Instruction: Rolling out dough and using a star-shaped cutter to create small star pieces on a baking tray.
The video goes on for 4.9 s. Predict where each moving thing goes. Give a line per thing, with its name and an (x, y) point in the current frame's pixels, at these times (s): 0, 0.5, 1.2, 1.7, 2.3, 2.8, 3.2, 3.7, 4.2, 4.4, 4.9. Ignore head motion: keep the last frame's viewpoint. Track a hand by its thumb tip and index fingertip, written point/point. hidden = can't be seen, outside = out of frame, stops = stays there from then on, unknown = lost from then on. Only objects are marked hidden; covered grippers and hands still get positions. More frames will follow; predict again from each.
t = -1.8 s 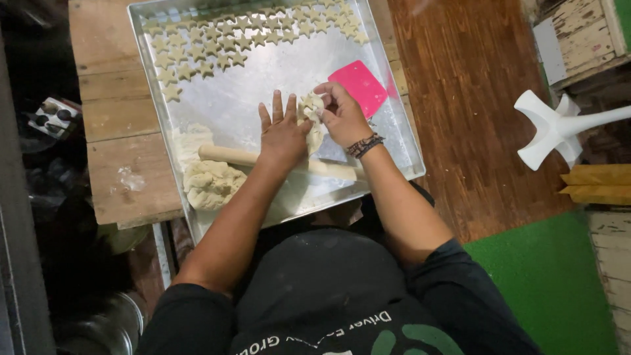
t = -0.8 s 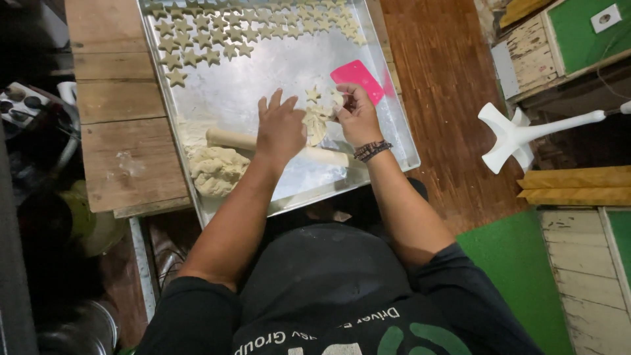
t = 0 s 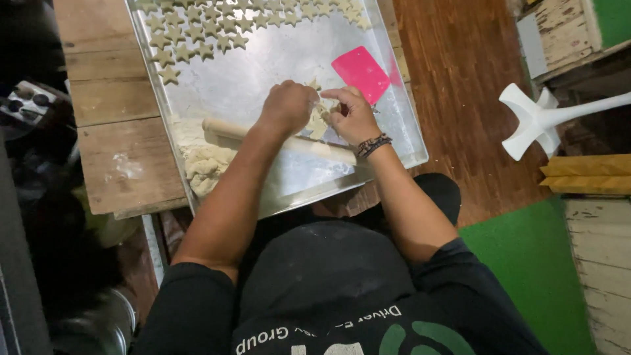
dough sheet with star cutouts: (317, 120) (317, 119) (322, 119) (328, 126) (309, 129) (302, 130) (296, 132) (300, 135) (295, 133) (295, 137) (291, 145)
dough star: hidden hidden hidden hidden hidden (315, 137) (311, 134) (313, 126) (308, 122) (309, 111) (300, 105)
left hand: (309, 98)/(319, 104) (301, 120)/(306, 110) (308, 124)/(307, 121) (313, 128)/(310, 126) (294, 113)/(298, 111) (292, 113)/(300, 107) (292, 115)/(298, 110) (301, 118)/(305, 111) (299, 124)/(306, 111) (298, 131)/(302, 113) (294, 139)/(296, 134)
right hand: (327, 118)/(322, 94) (331, 114)/(324, 101) (333, 110)/(331, 98) (346, 124)/(344, 119) (307, 174)/(291, 150) (343, 129)/(333, 117) (299, 149)/(302, 125) (315, 135)/(309, 113) (310, 135)/(309, 114) (309, 126)/(309, 106) (301, 125)/(299, 103)

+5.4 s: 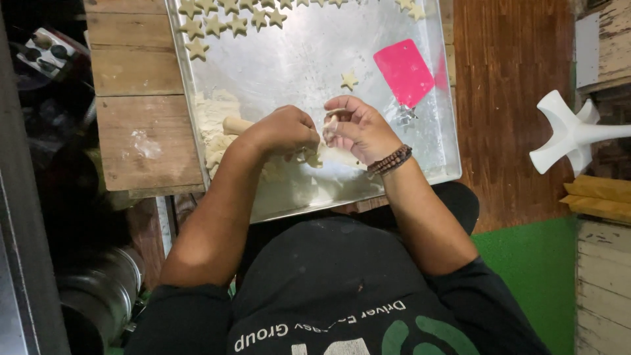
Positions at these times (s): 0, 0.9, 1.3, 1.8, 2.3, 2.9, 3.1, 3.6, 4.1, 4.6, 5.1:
dough sheet with star cutouts: (308, 155) (245, 148) stops
dough star: (349, 81) (349, 81) (349, 81) (349, 81) (346, 80) (344, 80) (341, 69) (293, 21) stops
dough star: (334, 115) (225, 57) (216, 49) stops
left hand: (316, 146)/(312, 150) (239, 154)/(243, 148) (240, 151)/(242, 147) (244, 150)/(245, 148) (243, 151)/(244, 151) (245, 152)/(245, 150) (244, 151)/(244, 150) (240, 156)/(242, 146) stops
right hand: (326, 127)/(326, 105) (227, 52)/(226, 45) (215, 41)/(218, 40) (354, 73)/(364, 61) (351, 84)/(354, 78) (349, 85)/(353, 83) (348, 72)/(351, 71) (305, 29)/(297, 29) (306, 6)/outside (298, 12)/outside (299, 12)/outside

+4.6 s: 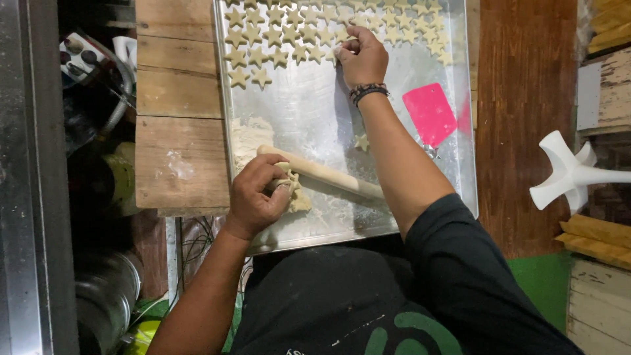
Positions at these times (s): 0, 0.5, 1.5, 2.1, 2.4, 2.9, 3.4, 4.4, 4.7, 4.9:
wooden rolling pin: (337, 178) (337, 178) (337, 178) (337, 178) (337, 178) (337, 178) (342, 173) (361, 186) stops
large dough lump: (298, 202) (298, 202) (298, 202) (298, 202) (298, 202) (298, 202) (298, 202) (262, 188) (271, 188) (271, 188)
dough star: (362, 142) (362, 142) (362, 142) (362, 141) (365, 140) (356, 56) stops
left hand: (284, 184)/(284, 179) (282, 185)/(285, 180) (287, 180)/(288, 179) (286, 182)/(288, 181) (287, 181)/(290, 180) (285, 186)/(289, 180) (280, 197)/(275, 165) (244, 210)/(248, 194) (244, 201)/(245, 183) (246, 202)/(252, 183)
right hand: (340, 49)/(348, 29) (342, 50)/(349, 27) (376, 132)/(368, 122) (368, 146)/(365, 136) (369, 144)/(366, 136) (357, 50)/(359, 46) (311, 167)/(303, 141) (271, 199)/(267, 199) (300, 178)/(293, 170) (292, 200)/(288, 184)

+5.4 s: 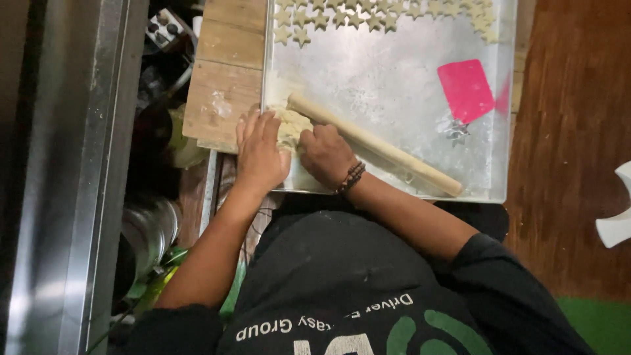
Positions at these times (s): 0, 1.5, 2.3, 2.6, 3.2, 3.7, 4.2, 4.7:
wooden rolling pin: (375, 144) (375, 144) (375, 144) (375, 144) (408, 80) (383, 122) (388, 148) (425, 143)
large dough lump: (291, 131) (311, 142) (316, 146) (334, 162) stops
small handful of dough: hidden (329, 158) (402, 152) (373, 145) (318, 143) (305, 128) (346, 132) (390, 133)
left hand: (284, 150)/(280, 120) (313, 160)/(319, 136) (313, 165)/(322, 127) (392, 178)/(386, 124) (344, 129)/(327, 144) (318, 120)/(319, 95) (388, 123)/(379, 126) (427, 129)/(415, 142)
right hand: (307, 151)/(309, 142) (323, 168)/(331, 155) (393, 153)/(396, 121) (393, 119)/(365, 119) (413, 99)/(421, 79) (392, 141)/(393, 121) (396, 128)/(396, 127) (414, 98)/(389, 107)

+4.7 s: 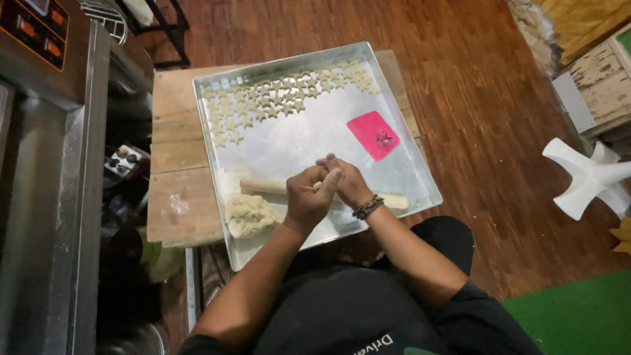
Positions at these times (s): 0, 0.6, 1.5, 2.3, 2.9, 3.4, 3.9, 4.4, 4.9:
left hand: (337, 172)/(333, 184) (338, 163)/(330, 135) (342, 183)/(327, 198) (335, 170)/(320, 142) (339, 178)/(325, 194) (333, 168)/(316, 141) (347, 196)/(341, 173) (338, 177)/(324, 196) (332, 172)/(320, 143)
right hand: (327, 154)/(316, 166) (341, 156)/(317, 184) (351, 162)/(312, 157) (329, 174)/(323, 191) (348, 157)/(308, 157) (319, 172)/(307, 168) (340, 167)/(330, 172) (344, 157)/(296, 161) (339, 173)/(311, 173)

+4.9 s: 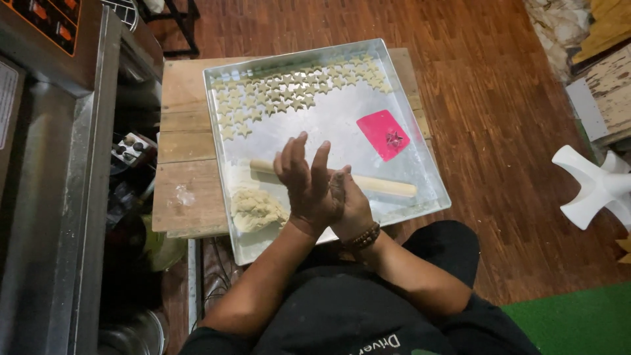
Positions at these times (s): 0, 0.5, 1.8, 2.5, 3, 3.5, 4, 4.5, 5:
left hand: (341, 173)/(330, 144) (341, 186)/(339, 166) (334, 168)/(321, 138) (355, 183)/(338, 191) (347, 160)/(316, 142) (344, 169)/(332, 142) (349, 175)/(333, 183) (356, 160)/(326, 154) (342, 172)/(333, 143)
right hand: (346, 174)/(318, 173) (345, 168)/(337, 175) (339, 184)/(346, 167) (350, 170)/(354, 174) (358, 161)/(322, 154) (338, 180)/(350, 164) (362, 161)/(326, 162) (357, 157)/(317, 154) (343, 176)/(336, 167)

